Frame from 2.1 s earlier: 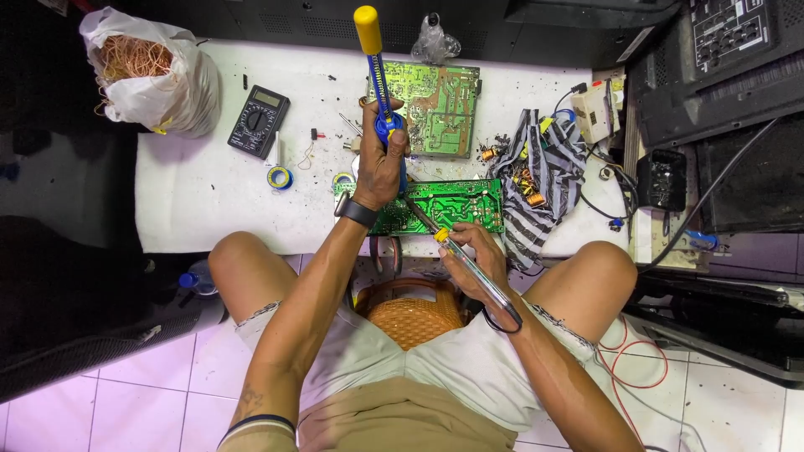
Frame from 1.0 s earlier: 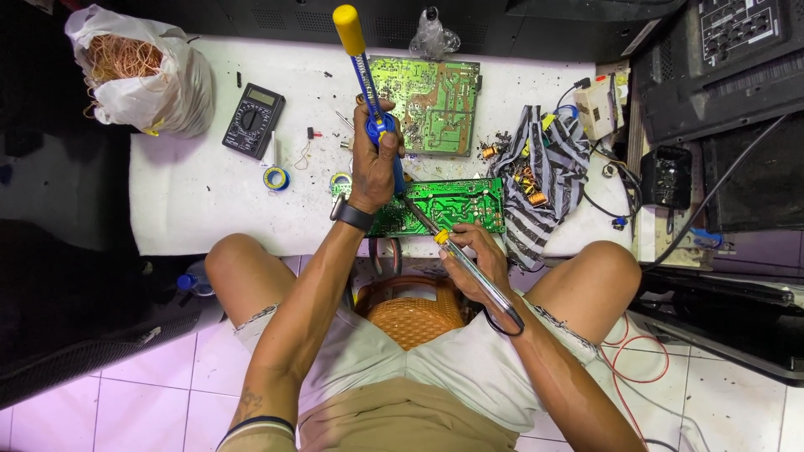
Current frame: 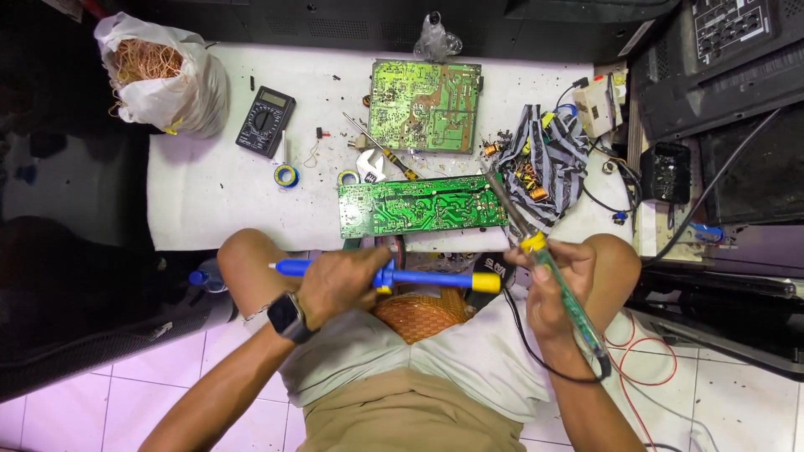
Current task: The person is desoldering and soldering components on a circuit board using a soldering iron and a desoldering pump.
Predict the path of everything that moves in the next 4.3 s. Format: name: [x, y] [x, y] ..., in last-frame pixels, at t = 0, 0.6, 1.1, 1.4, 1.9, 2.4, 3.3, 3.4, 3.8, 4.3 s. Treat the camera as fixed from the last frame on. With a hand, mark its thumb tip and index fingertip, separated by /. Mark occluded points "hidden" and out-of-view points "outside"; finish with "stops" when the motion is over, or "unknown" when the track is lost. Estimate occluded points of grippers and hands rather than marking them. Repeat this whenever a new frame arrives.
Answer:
blue and yellow desoldering pump: [387, 275] [396, 346] [397, 353] [403, 350] [349, 210] stops
soldering iron with clear handle: [544, 261] [497, 335] [470, 342] [465, 335] [542, 253] [469, 266] [464, 261] stops
left hand: [373, 285]/[381, 265] [394, 344]/[395, 335] [434, 352]/[446, 339] [450, 344]/[439, 348] [379, 223]/[366, 195] [378, 229]/[346, 194] [376, 224]/[349, 185] stops
right hand: [538, 263]/[553, 242] [497, 348]/[496, 320] [466, 359]/[472, 326] [455, 350]/[461, 314] [533, 247]/[550, 231] [455, 262]/[467, 248] [449, 260]/[458, 243] stops

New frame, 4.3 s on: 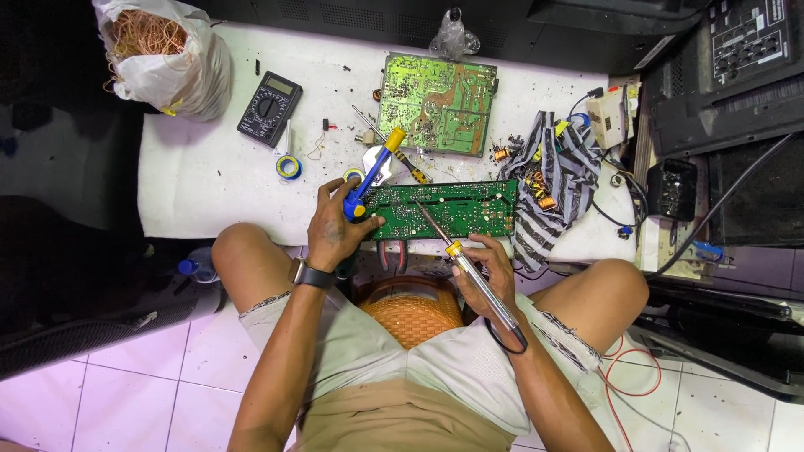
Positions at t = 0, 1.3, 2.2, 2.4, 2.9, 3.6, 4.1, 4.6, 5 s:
blue and yellow desoldering pump: [354, 202] [358, 200] [358, 199] [359, 197] [358, 170] [416, 125] [423, 128] [368, 155] [367, 189]
soldering iron with clear handle: [470, 269] [473, 261] [473, 262] [474, 259] [475, 257] [474, 256] [475, 256] [487, 262] [497, 258]
left hand: [386, 223]/[358, 180] [387, 219]/[363, 182] [388, 219]/[363, 179] [389, 218]/[363, 179] [392, 169]/[360, 145] [432, 138]/[426, 101] [437, 142]/[430, 107] [395, 156]/[381, 133] [394, 217]/[364, 172]
right hand: [456, 269]/[464, 254] [457, 257]/[466, 247] [459, 258]/[466, 247] [459, 256]/[467, 244] [458, 252]/[469, 241] [458, 252]/[469, 239] [459, 253]/[470, 241] [473, 257]/[480, 246] [484, 249]/[495, 240]

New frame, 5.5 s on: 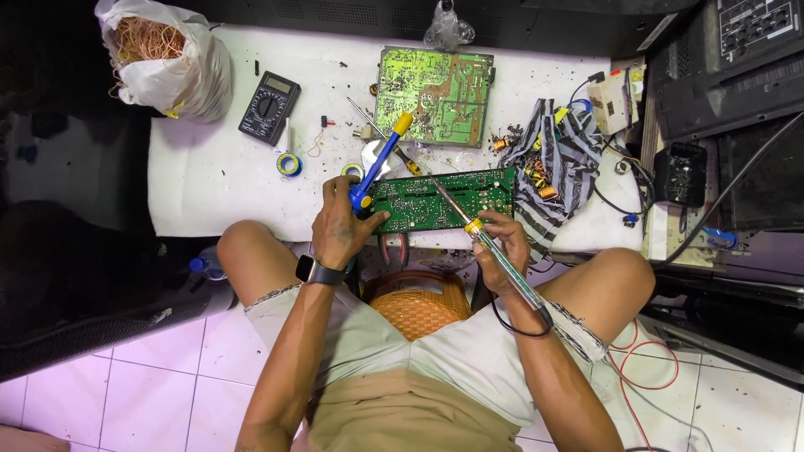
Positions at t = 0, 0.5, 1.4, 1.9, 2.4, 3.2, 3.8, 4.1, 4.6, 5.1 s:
blue and yellow desoldering pump: [359, 195] [358, 201] [402, 316] [408, 337] [419, 341] [371, 199] stops
soldering iron with clear handle: [490, 246] [489, 248] [516, 303] [493, 345] [489, 322] [494, 244] [484, 251] [485, 252] [481, 253] [478, 254]
left hand: [387, 216]/[357, 179] [387, 220]/[356, 183] [394, 303]/[403, 304] [418, 324]/[435, 313] [468, 346]/[468, 342] [399, 223]/[371, 177] stops
right hand: [476, 242]/[488, 231] [475, 243]/[486, 230] [518, 311]/[519, 282] [496, 361]/[491, 327] [488, 331]/[486, 302] [478, 237]/[484, 225] [471, 245]/[476, 233] [470, 245]/[476, 233] [466, 246]/[472, 234] [461, 248]/[467, 237]

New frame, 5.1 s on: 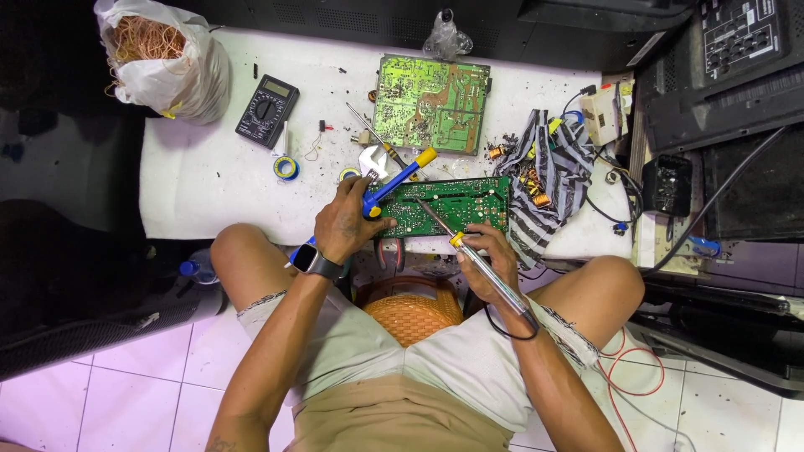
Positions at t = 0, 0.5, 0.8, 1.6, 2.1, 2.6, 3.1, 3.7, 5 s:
blue and yellow desoldering pump: [371, 203] [373, 202] [372, 203] [371, 203] [373, 202] [371, 203] [372, 202] [373, 201] [370, 181]
left hand: [402, 224]/[371, 180] [400, 223]/[372, 184] [399, 223]/[373, 184] [398, 223]/[377, 183] [398, 221]/[376, 183] [397, 223]/[376, 182] [399, 222]/[377, 182] [401, 221]/[375, 180] [395, 195]/[374, 165]

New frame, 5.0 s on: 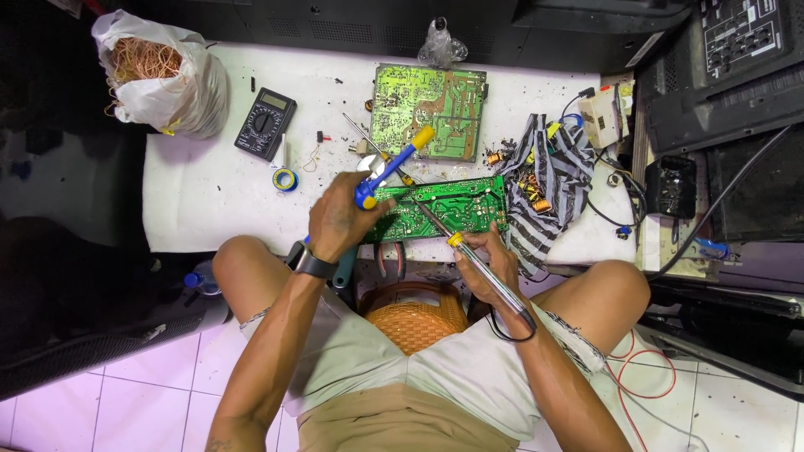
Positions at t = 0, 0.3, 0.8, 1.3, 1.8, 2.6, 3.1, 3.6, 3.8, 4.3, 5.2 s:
blue and yellow desoldering pump: [366, 192] [356, 125] [391, 133] [382, 174] [347, 197] [347, 220] [348, 224] [390, 307] [393, 321] [401, 345] [412, 275]
soldering iron with clear handle: [472, 260] [473, 260] [475, 260] [481, 263] [491, 258] [492, 260] [494, 259] [518, 284] [521, 298] [494, 325] [532, 254]
left hand: [392, 206]/[370, 176] [374, 131]/[368, 100] [403, 137]/[398, 112] [402, 184]/[395, 156] [370, 215]/[345, 180] [374, 236]/[340, 200] [373, 233]/[340, 194] [384, 317]/[388, 300] [382, 310]/[395, 305] [413, 335]/[416, 334] [447, 289]/[435, 258]
right hand: [457, 255]/[468, 246] [459, 254]/[469, 246] [459, 254]/[469, 246] [464, 259]/[475, 250] [476, 250]/[485, 242] [475, 252]/[486, 240] [482, 250]/[491, 238] [509, 283]/[513, 259] [527, 302]/[520, 276] [488, 328]/[488, 304] [519, 246]/[530, 231]

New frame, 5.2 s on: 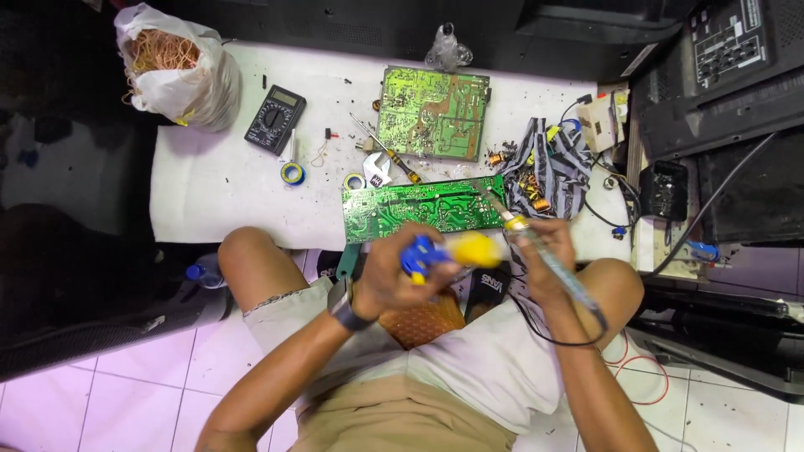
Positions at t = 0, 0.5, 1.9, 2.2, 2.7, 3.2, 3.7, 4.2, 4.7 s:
blue and yellow desoldering pump: [421, 257] [370, 181] [369, 183] [367, 182] [365, 184] [365, 186] [364, 180] [374, 178] [375, 180]
soldering iron with clear handle: [534, 245] [483, 254] [470, 251] [475, 248] [472, 252] [473, 252] [475, 247] [471, 245] [468, 250]
left hand: [454, 271]/[443, 241] [388, 191]/[373, 162] [382, 193]/[375, 169] [381, 190]/[374, 167] [379, 194]/[370, 170] [378, 195]/[371, 171] [378, 190]/[372, 167] [390, 189]/[382, 165] [401, 185]/[385, 169]
right hand: [521, 236]/[532, 223] [468, 246]/[478, 235] [453, 247]/[466, 234] [461, 242]/[470, 231] [457, 246]/[468, 236] [456, 245]/[468, 237] [459, 239]/[470, 232] [455, 237]/[468, 230] [453, 244]/[466, 234]

